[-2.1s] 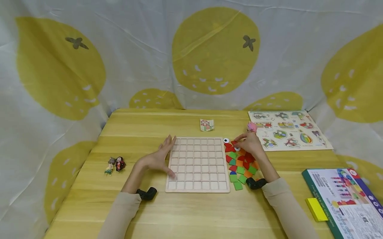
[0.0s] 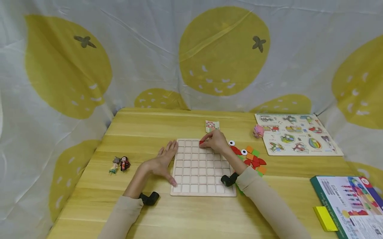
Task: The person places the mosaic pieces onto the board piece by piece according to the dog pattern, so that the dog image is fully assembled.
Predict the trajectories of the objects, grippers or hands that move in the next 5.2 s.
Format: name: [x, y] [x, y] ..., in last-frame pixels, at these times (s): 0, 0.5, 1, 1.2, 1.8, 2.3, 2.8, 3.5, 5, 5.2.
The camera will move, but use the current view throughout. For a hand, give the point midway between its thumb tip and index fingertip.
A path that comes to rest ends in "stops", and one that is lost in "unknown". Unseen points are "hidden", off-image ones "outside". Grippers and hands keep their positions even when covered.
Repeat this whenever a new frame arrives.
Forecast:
orange square tile: [250, 149] [250, 149] [247, 148] [246, 148] [244, 147] [238, 145] [238, 144] [196, 143] stops
right hand: [197, 144] [197, 144] [221, 135] [236, 144] [243, 149] [235, 147] [236, 146] [192, 144] [231, 145] [232, 146]

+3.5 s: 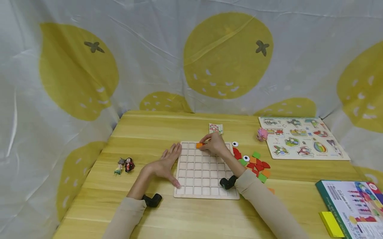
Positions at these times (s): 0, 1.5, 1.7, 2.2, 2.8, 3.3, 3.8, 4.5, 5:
red quarter-circle tile: [236, 151] [239, 149] [239, 148] [239, 148] [239, 147] [198, 144] [191, 145] stops
right hand: [196, 146] [235, 148] [236, 148] [236, 149] [235, 148] [195, 145] [186, 145] [230, 142] [231, 145]

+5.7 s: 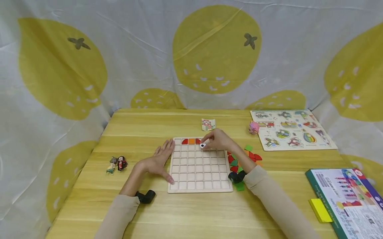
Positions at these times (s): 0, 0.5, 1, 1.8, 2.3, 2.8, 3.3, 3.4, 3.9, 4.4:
red triangle tile: [231, 149] [231, 149] [231, 149] [231, 149] [230, 150] [233, 147] [232, 145] [228, 144] [192, 147] [191, 148]
right hand: [198, 147] [195, 148] [197, 144] [234, 150] [226, 151] [228, 148] [228, 146] [223, 145] [188, 148] [187, 148]

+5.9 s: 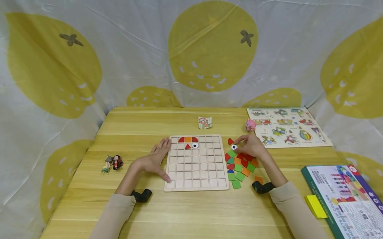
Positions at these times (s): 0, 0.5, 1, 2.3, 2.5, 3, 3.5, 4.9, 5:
white eye tile: [234, 147] [224, 142] [181, 146] stops
red quarter-circle tile: [230, 141] [230, 141] [230, 141] [230, 141] [230, 141] [229, 141] [184, 145] [174, 147] [174, 147]
right hand: [231, 148] [220, 144] [178, 147] [215, 139] [227, 141] [225, 141] [182, 145] [178, 143] [188, 142]

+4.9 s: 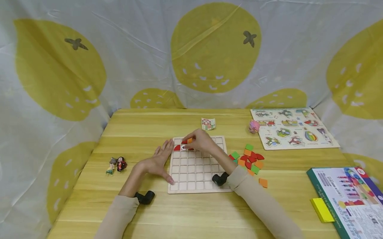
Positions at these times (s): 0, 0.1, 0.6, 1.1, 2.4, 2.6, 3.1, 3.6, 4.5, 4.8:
green square tile: [249, 147] [249, 147] [250, 147] [239, 146] [185, 153] [178, 154] stops
right hand: [181, 145] [191, 143] [247, 147] [236, 145] [182, 154] [175, 156] [174, 156] [186, 151] [227, 159] [229, 157]

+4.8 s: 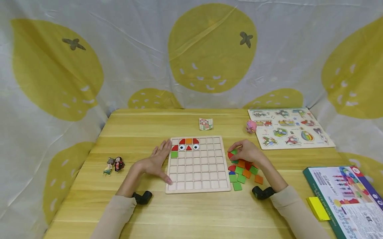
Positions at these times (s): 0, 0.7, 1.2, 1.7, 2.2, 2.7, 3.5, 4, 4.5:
red quarter-circle tile: [230, 155] [231, 151] [228, 149] [182, 161] [173, 161] stops
right hand: [226, 156] [229, 151] [225, 151] [180, 162] [169, 162] [168, 162] [191, 151] [239, 152] [240, 157]

